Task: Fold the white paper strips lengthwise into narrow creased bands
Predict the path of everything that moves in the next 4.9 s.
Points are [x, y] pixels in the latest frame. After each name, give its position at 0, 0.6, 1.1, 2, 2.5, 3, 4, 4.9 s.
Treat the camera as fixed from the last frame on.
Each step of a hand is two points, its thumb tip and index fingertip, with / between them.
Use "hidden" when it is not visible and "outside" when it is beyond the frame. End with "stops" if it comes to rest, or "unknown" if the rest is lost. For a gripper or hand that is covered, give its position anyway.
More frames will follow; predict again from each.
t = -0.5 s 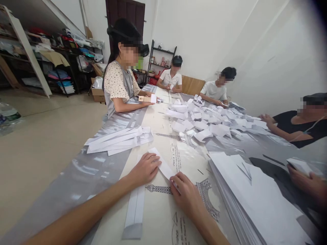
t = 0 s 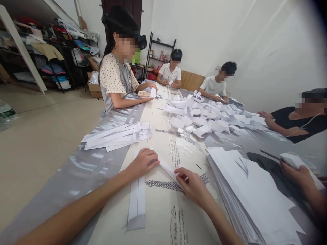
white paper strip folded lengthwise: [168, 170] [166, 171] [164, 169] [165, 176] [165, 177] [165, 175] [165, 175] [162, 172]
left hand: [160, 161]/[158, 164] [160, 156]/[154, 161] [162, 169]/[161, 163] [161, 165]/[157, 161] [161, 164]/[157, 160] [162, 165]/[155, 157] [161, 166]/[152, 153] [153, 155]/[151, 154]
right hand: [178, 177]/[174, 177] [180, 178]/[167, 172] [180, 178]/[167, 173] [172, 181]/[167, 178] [173, 181]/[171, 185] [172, 181]/[173, 185] [173, 181]/[172, 185] [175, 185]/[164, 178]

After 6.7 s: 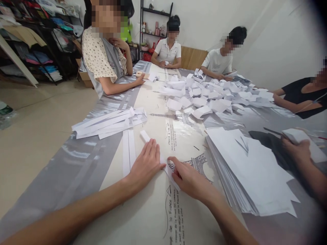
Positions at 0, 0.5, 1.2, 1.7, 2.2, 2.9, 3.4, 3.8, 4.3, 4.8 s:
left hand: [164, 163]/[158, 146] [172, 173]/[160, 151] [174, 178]/[160, 151] [175, 179]/[160, 151] [175, 180]/[160, 151] [175, 180]/[159, 152] [161, 157]/[151, 139] [151, 144]/[148, 133] [150, 151]/[152, 150] [152, 152]/[152, 156]
right hand: [177, 173]/[168, 165] [180, 178]/[169, 166] [185, 181]/[172, 167] [184, 187]/[172, 181] [177, 204]/[172, 186] [180, 212]/[177, 193] [175, 207]/[172, 188] [177, 186]/[175, 190] [168, 161]/[170, 161] [171, 163]/[173, 166]

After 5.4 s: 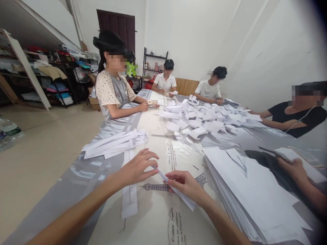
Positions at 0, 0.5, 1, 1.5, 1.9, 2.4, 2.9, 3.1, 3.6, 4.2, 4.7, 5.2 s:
white paper strip folded lengthwise: [166, 178] [166, 173] [163, 177] [159, 178] [159, 178] [157, 181] stops
white paper band with folded end: [130, 182] [130, 182] [130, 182] [130, 182] [130, 182] [130, 182] [143, 178] [143, 178] stops
left hand: [158, 169]/[157, 169] [158, 156]/[158, 159] [160, 158]/[157, 161] [154, 151]/[153, 161] [157, 160]/[156, 156] [142, 163]/[142, 153] [153, 172]/[156, 160] [154, 171]/[157, 159] [152, 171]/[151, 157] stops
right hand: [167, 181]/[164, 180] [170, 177]/[168, 176] [165, 184]/[168, 181] [161, 188]/[170, 189] [161, 186]/[163, 167] [160, 193]/[156, 183] [154, 202]/[149, 183] [156, 201]/[150, 184] [156, 200]/[150, 183] [156, 197]/[150, 183] [156, 196]/[149, 181] [157, 224]/[157, 218]

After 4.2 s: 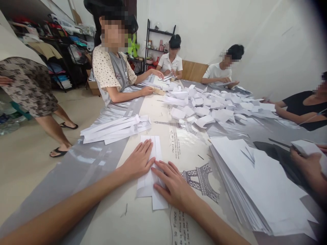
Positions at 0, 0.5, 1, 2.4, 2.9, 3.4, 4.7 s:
white paper strip folded lengthwise: [158, 169] [159, 169] [159, 169] [159, 169] [159, 168] [164, 164] [179, 162]
right hand: [157, 184]/[151, 170] [157, 183]/[151, 169] [159, 210]/[159, 204] [163, 188]/[154, 177] [163, 188]/[154, 179] [161, 199]/[158, 186] [167, 165]/[165, 153]

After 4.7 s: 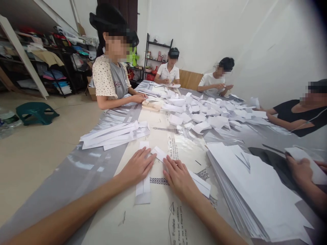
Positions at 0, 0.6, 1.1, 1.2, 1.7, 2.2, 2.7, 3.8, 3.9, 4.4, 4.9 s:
white paper strip folded lengthwise: [178, 168] [170, 178] [167, 180] [163, 181] [156, 178] [156, 177] [155, 176] stops
right hand: [165, 171]/[163, 159] [159, 182]/[154, 168] [167, 182]/[158, 173] [164, 183]/[155, 171] [158, 182]/[150, 168] [156, 180]/[151, 162] [155, 183]/[151, 163] [159, 207]/[148, 197] [157, 210]/[151, 206] [155, 199]/[153, 205] [155, 198]/[152, 194]

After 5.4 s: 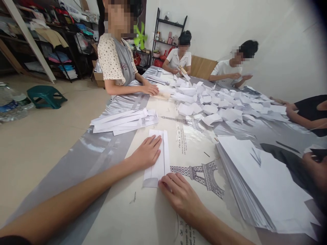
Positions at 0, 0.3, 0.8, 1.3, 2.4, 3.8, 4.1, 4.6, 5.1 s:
white paper strip folded lengthwise: [164, 162] [164, 161] [165, 161] [164, 161] hidden [169, 154] [168, 154] [170, 153] [167, 154]
left hand: [160, 150]/[163, 140] [160, 151]/[164, 139] [160, 150]/[163, 140] [159, 150]/[162, 140] [159, 150]/[162, 140] [166, 166]/[167, 169] [167, 167]/[166, 170] [166, 164]/[169, 167] [163, 154]/[170, 154]
right hand: [167, 186]/[159, 189] [165, 207]/[158, 189] [154, 213]/[155, 188] [160, 211]/[156, 187] unknown

